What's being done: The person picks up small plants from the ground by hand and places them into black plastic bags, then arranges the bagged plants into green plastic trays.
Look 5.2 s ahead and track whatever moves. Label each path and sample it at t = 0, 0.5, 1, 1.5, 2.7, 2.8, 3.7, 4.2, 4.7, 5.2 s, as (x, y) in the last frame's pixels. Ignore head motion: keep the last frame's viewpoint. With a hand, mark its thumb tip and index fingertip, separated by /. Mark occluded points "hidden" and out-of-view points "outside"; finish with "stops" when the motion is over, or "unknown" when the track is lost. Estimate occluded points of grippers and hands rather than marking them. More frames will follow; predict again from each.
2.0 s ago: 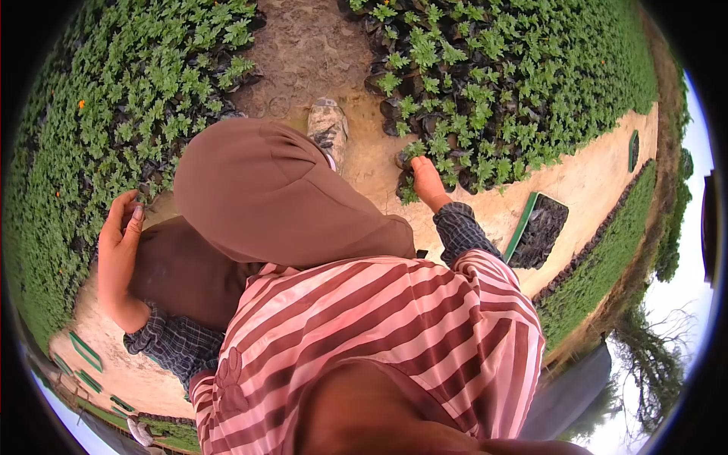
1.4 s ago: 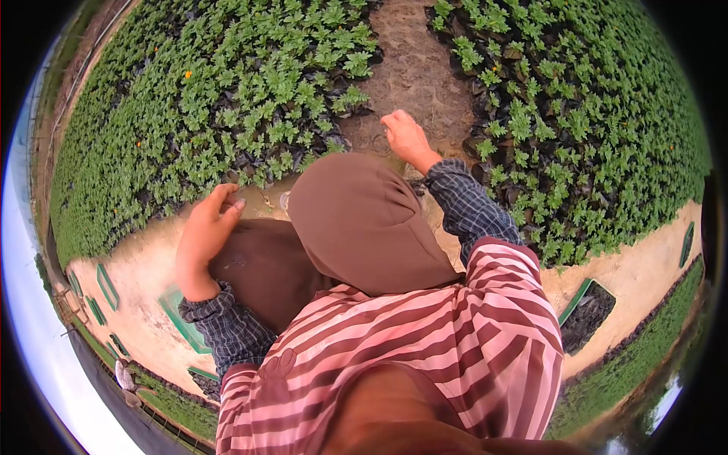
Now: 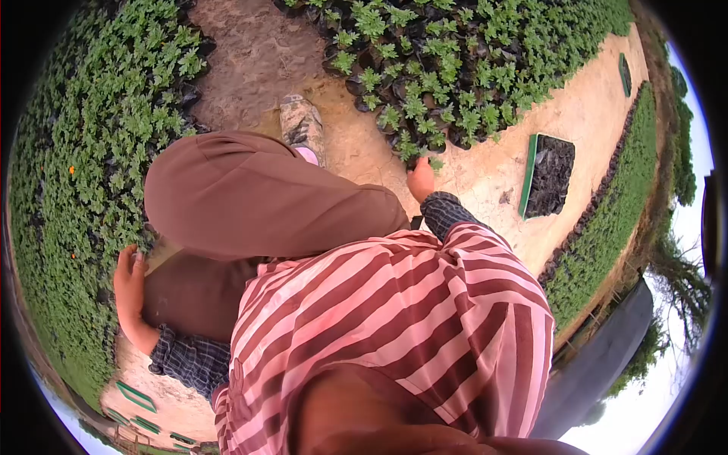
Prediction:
seedling in black bag: (422, 165) (380, 157) (399, 151) hidden hidden hidden hidden hidden hidden hidden
seedling in black bag: hidden hidden hidden hidden (334, 115) (363, 123) hidden hidden hidden hidden
seedling in black bag: hidden hidden hidden hidden hidden hidden (188, 54) (340, 94) (336, 90) (331, 85)
seedling in black bag: hidden hidden hidden hidden hidden hidden hidden hidden (176, 44) (271, 49)
left hand: (138, 253)/(136, 245) (139, 269)/(137, 260) (141, 275)/(138, 267) (133, 267)/(124, 257) (140, 267)/(138, 259) (140, 264)/(138, 257) (129, 242)/(126, 230) (130, 245)/(127, 237) (129, 226)/(125, 218) (128, 237)/(126, 227)
right hand: (413, 169)/(419, 162) (374, 172)/(374, 163) (365, 164)/(372, 156) (229, 65)/(229, 56) (360, 122)/(346, 119) (385, 133)/(372, 127) (202, 42)/(201, 42) (356, 94)/(355, 93) (177, 48)/(184, 34) (278, 38)/(274, 35)

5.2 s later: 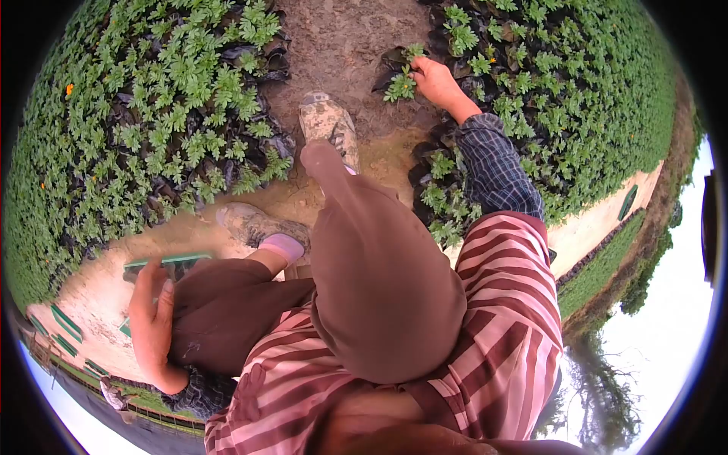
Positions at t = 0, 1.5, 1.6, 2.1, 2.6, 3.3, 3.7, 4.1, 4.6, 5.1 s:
seedling in black bag: hidden outside outside (420, 52) hidden hidden hidden hidden hidden hidden
left hand: (166, 284)/(157, 261) (137, 239)/(139, 235) (138, 244)/(142, 240) (138, 251)/(143, 252) (136, 243)/(139, 246) (134, 234)/(138, 237) (138, 247)/(142, 248) (140, 247)/(143, 250) (137, 243)/(142, 247) (145, 263)/(151, 267)
right hand: (414, 73)/(411, 64) outside outside (432, 70)/(425, 58) outside outside outside outside outside outside

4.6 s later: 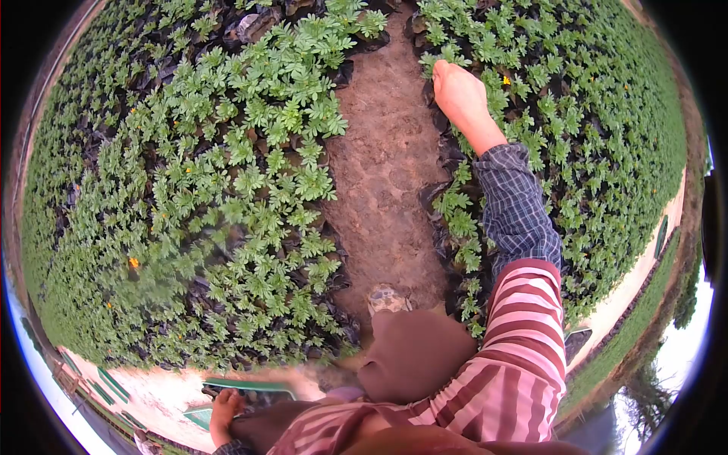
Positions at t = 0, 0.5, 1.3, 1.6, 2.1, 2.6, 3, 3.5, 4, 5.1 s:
seedling in black bag: (370, 28) (378, 26) (395, 28) (395, 28) (395, 28) (395, 28) (378, 27) (382, 17) (389, 24) hidden
seedling in black bag: hidden hidden (331, 53) (323, 48) (404, 78) (418, 68) (418, 68) hidden hidden hidden
seedling in black bag: hidden hidden hidden hidden hidden hidden hidden (303, 46) (304, 47) (342, 52)
left hand: (234, 393)/(237, 393) (243, 406)/(246, 406) (244, 407)/(246, 409) (240, 402)/(244, 405) (239, 400)/(242, 401) (236, 397)/(238, 398) (244, 406)/(246, 407) (246, 410)/(248, 409) (245, 410)/(248, 409) (239, 400)/(243, 400)
right hand: (440, 80)/(441, 75) (368, 44)/(373, 37) (349, 66)/(347, 55) (336, 59)/(328, 50) (410, 77)/(406, 70) (338, 60)/(331, 52) (358, 56)/(369, 51) (357, 32)/(365, 27) (316, 54)/(319, 56) (326, 108)/(325, 97)

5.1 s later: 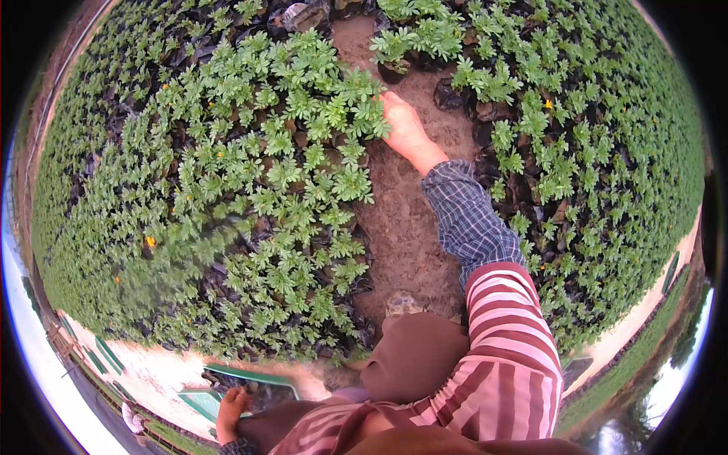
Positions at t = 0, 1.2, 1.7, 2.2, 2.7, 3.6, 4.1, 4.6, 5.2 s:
seedling in black bag: (367, 116) (388, 60) hidden hidden hidden hidden hidden hidden hidden
seedling in black bag: hidden hidden (316, 65) (317, 59) (348, 60) (349, 35) stops
seedling in black bag: hidden hidden hidden hidden hidden (339, 83) (369, 82) hidden hidden
seedling in black bag: hidden hidden hidden hidden (336, 115) (336, 115) (369, 119) (394, 146) (394, 146)
left hand: (242, 391)/(245, 391) (245, 395)/(247, 394) (244, 393)/(245, 392) (248, 400)/(250, 399) (246, 398)/(248, 396) (243, 392)/(244, 391) (243, 392)/(245, 390) (243, 392)/(241, 388) (242, 412)/(235, 400)
right hand: (370, 109)/(369, 97) (409, 62)/(412, 60) (344, 58)/(337, 46) (343, 60)/(336, 52) (368, 49)/(364, 38) (352, 111)/(352, 99) (381, 112)/(378, 104) (370, 64)/(365, 51) (292, 29)/(288, 20)

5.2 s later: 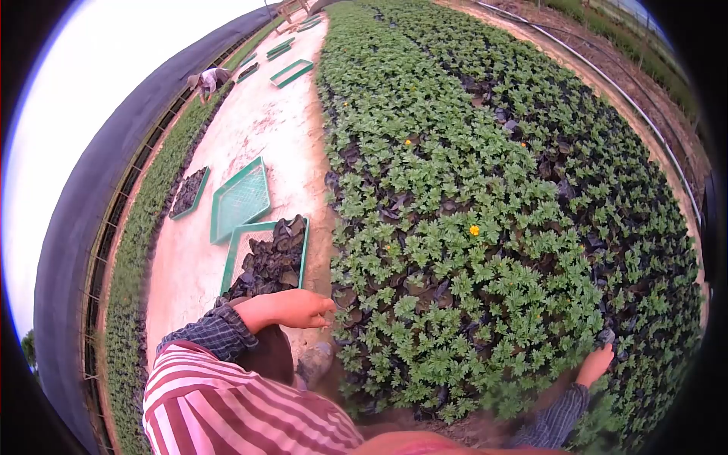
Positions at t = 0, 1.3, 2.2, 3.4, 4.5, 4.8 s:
black plastic planting bag: hidden (372, 320) (438, 356) (316, 364) (326, 365) (320, 366)
black plastic planting bag: hidden (602, 353) (455, 364) hidden hidden hidden
left hand: (327, 325)/(331, 311) (369, 321)/(357, 319) (437, 360)/(440, 355) (307, 369)/(305, 368) (315, 374)/(313, 372) (311, 375)/(310, 373)
right hand: (601, 351)/(607, 346) (591, 358)/(594, 357) (471, 361)/(475, 357) (595, 334)/(607, 317) (603, 330)/(609, 318) (606, 332)/(616, 310)

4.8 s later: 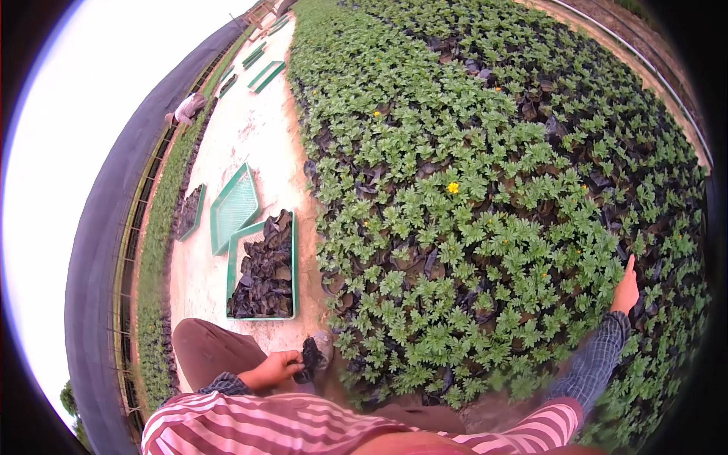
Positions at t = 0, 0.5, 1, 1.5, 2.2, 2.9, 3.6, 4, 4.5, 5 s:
black plastic planting bag: (311, 357) (316, 356) (272, 313) (288, 269) (222, 291) (184, 269) (233, 340) (216, 323) (207, 274) (227, 281)
black plastic planting bag: hidden hidden hidden hidden hidden hidden hidden hidden (206, 279) (219, 286)
black plastic planting bag: hidden hidden (624, 279) (599, 360) outside (236, 409) (258, 390) (275, 401) (278, 390) (276, 386)
left hand: (303, 367)/(301, 365) (306, 365)/(305, 362) (264, 320)/(259, 315) (282, 278)/(281, 270) (218, 294)/(218, 285) (190, 280)/(189, 276) (234, 346)/(234, 342) (222, 327)/(218, 327) (211, 281)/(209, 280) (225, 295)/(222, 293)
right hand: (630, 285)/(637, 257) (616, 281)/(629, 263) (622, 287)/(634, 280) (600, 380)/(618, 362) outside (241, 431)/(228, 415) (261, 409)/(257, 391) (272, 420)/(273, 400) (274, 405)/(277, 385) (270, 399)/(276, 380)

